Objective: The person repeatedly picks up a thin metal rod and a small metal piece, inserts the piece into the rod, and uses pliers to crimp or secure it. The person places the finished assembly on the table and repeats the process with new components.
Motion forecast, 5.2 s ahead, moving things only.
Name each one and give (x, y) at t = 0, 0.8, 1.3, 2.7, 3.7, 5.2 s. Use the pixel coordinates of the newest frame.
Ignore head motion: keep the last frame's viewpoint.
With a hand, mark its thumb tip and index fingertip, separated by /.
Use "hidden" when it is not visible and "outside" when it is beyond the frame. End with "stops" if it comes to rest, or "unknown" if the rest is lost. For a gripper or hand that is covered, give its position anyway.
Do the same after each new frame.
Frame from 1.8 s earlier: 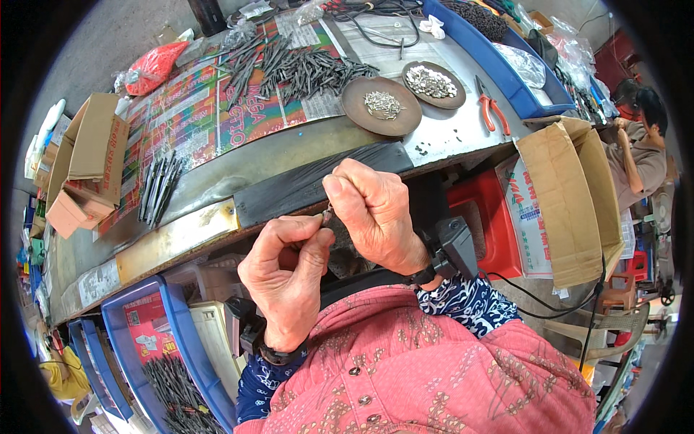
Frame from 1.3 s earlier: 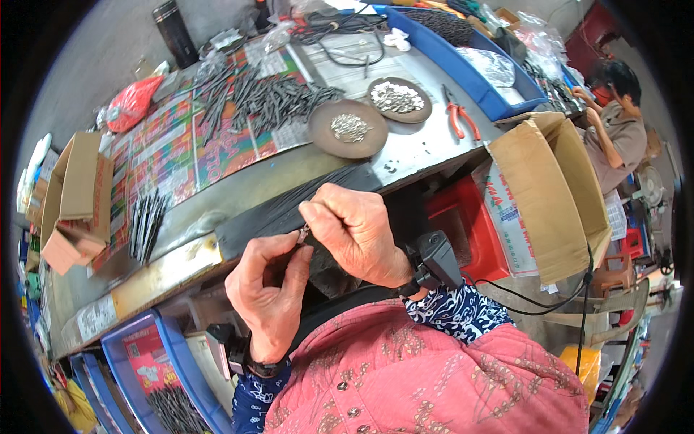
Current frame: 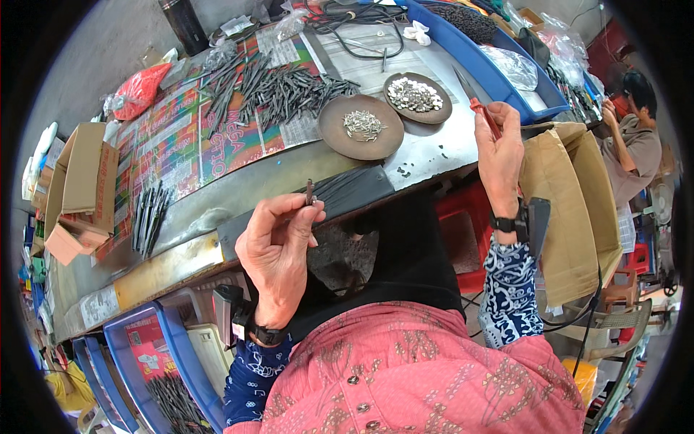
red-handled needle-nose pliers: (476, 105) (412, 168) (364, 174) (368, 161) (471, 115) (471, 111)
thin dark metal rod: (309, 194) (315, 195) (298, 192) (302, 192) (285, 215) (160, 208)
left hand: (312, 208)/(305, 198) (313, 211)/(309, 201) (302, 206)/(297, 199) (299, 202)/(298, 194) (280, 233)/(278, 223) (164, 221)/(161, 220)
right hand: (477, 114)/(489, 107) (398, 214)/(415, 184) (387, 204)/(389, 176) (390, 187)/(392, 169) (466, 122)/(482, 123) (417, 134)/(426, 123)

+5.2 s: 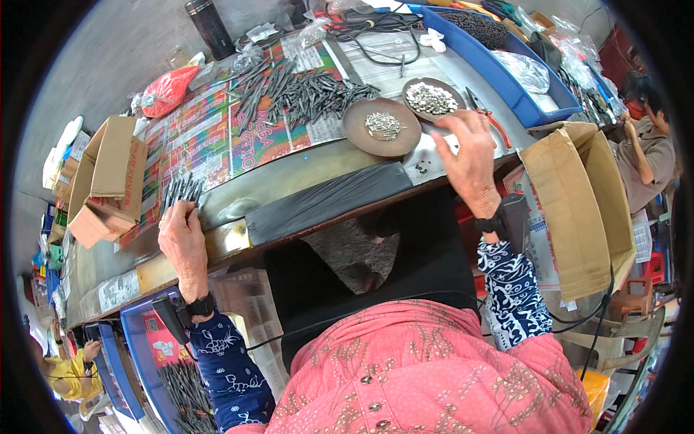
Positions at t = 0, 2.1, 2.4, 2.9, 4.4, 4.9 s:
thin dark metal rod: hidden (239, 145) (256, 173) (298, 180) (336, 221) (342, 218)
small silver metal pin: hidden (389, 152) (382, 156) (363, 178) (338, 219) (342, 215)
left hand: (192, 211)/(189, 209) (229, 150)/(223, 148) (244, 173)/(238, 169) (300, 184)/(293, 177) (331, 229)/(332, 220) (342, 230)/(340, 224)
right hand: (435, 134)/(443, 124) (392, 157)/(399, 152) (386, 161)/(393, 154) (369, 181)/(374, 173) (346, 217)/(349, 212) (349, 218)/(341, 212)

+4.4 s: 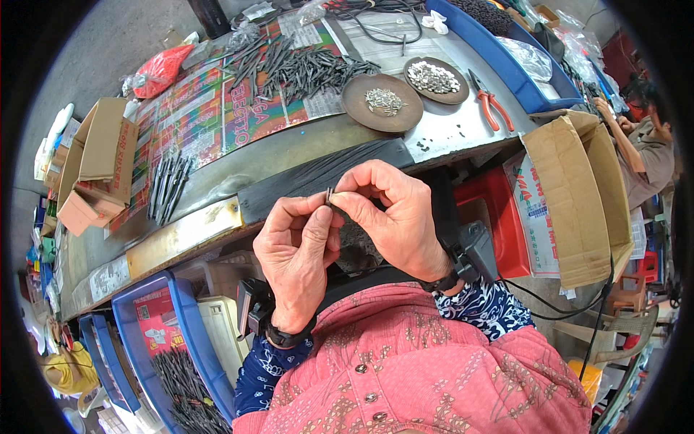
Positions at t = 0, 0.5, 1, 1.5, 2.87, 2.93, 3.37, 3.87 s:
thin dark metal rod: (329, 200) (335, 197) (329, 196) (317, 185) (328, 192) (327, 192) (329, 199) hidden
small flat silver metal piece: hidden hidden hidden hidden (412, 128) (395, 144) (335, 203) (329, 209)
left hand: (324, 208)/(324, 199) (335, 209)/(333, 203) (330, 203)/(331, 198) (315, 195)/(310, 178) (323, 201)/(322, 190) (324, 201)/(322, 189) (325, 209)/(326, 196) unknown
right hand: (339, 196)/(343, 191) (342, 197)/(334, 190) (423, 127)/(428, 117) (431, 109)/(439, 96) (418, 131)/(420, 125) (403, 150)/(404, 143) (344, 208)/(342, 198) (335, 211)/(338, 199)

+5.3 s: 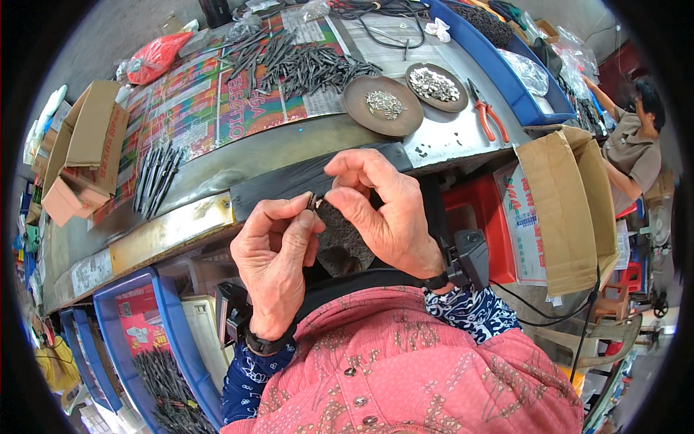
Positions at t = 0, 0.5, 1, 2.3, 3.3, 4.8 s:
thin dark metal rod: (311, 203) (302, 201) (274, 193) (274, 198) (298, 218) (308, 211)
short dark metal tip piece: hidden hidden hidden (287, 212) (305, 203) (311, 202)
small flat silver metal piece: (319, 202) (305, 200) (278, 190) (278, 195) hidden hidden
left hand: (307, 215)/(308, 202) (295, 214)/(296, 198) (273, 203)/(271, 190) (276, 209)/(271, 197) (297, 231)/(289, 228) (305, 226)/(296, 224)
right hand: (324, 200)/(333, 178) (310, 180)/(315, 143) (331, 88)/(327, 84) (302, 216)/(298, 204) (310, 187)/(310, 180) (314, 195)/(315, 185)

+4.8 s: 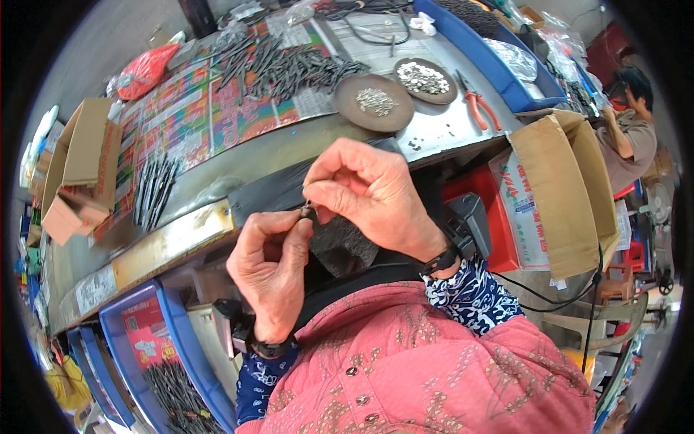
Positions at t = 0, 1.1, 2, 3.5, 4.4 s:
red-handled needle-nose pliers: (473, 98) (479, 101) (342, 150) (480, 105) (473, 95)
thin dark metal rod: (307, 212) (294, 166) (305, 170) (276, 195) (311, 160)
short dark metal tip piece: (309, 202) (296, 155) (309, 160) (284, 183) (319, 151)
left hand: (305, 226)/(296, 225) (297, 178)/(291, 167) (305, 182)/(299, 177) (266, 213)/(264, 203) (299, 176)/(302, 172)
right hand: (311, 194)/(312, 184) (477, 103)/(489, 97) (349, 166)/(358, 144) (474, 114)/(486, 116) (467, 98)/(484, 99)

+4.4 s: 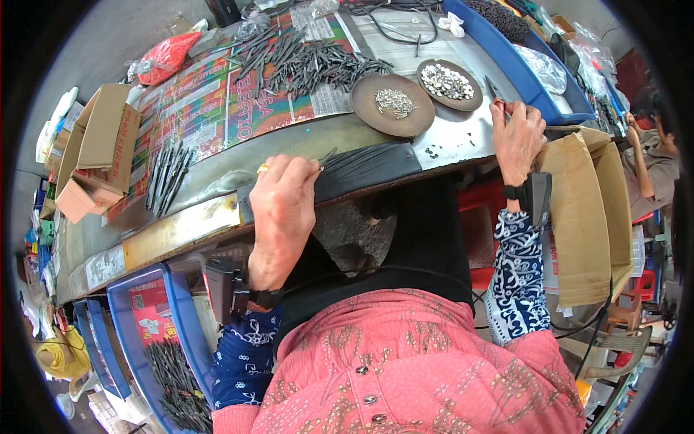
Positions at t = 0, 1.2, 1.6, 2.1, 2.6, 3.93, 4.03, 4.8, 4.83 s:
thin dark metal rod: (323, 161) (292, 206) (188, 177) hidden hidden hidden hidden hidden hidden
left hand: (310, 175)/(313, 172) (281, 217)/(273, 208) (189, 190)/(186, 185) (184, 180)/(181, 176) (183, 175)/(181, 172) (254, 80)/(260, 74) (252, 83)/(261, 77) (252, 115)/(252, 108) (254, 121)/(254, 113)
right hand: (492, 106)/(510, 108) (295, 214)/(318, 215) (350, 172)/(364, 170) (403, 133)/(415, 115) (392, 139)/(410, 116) (403, 137)/(410, 133) (403, 138)/(409, 133) (405, 142)/(413, 136) (403, 144)/(411, 138)

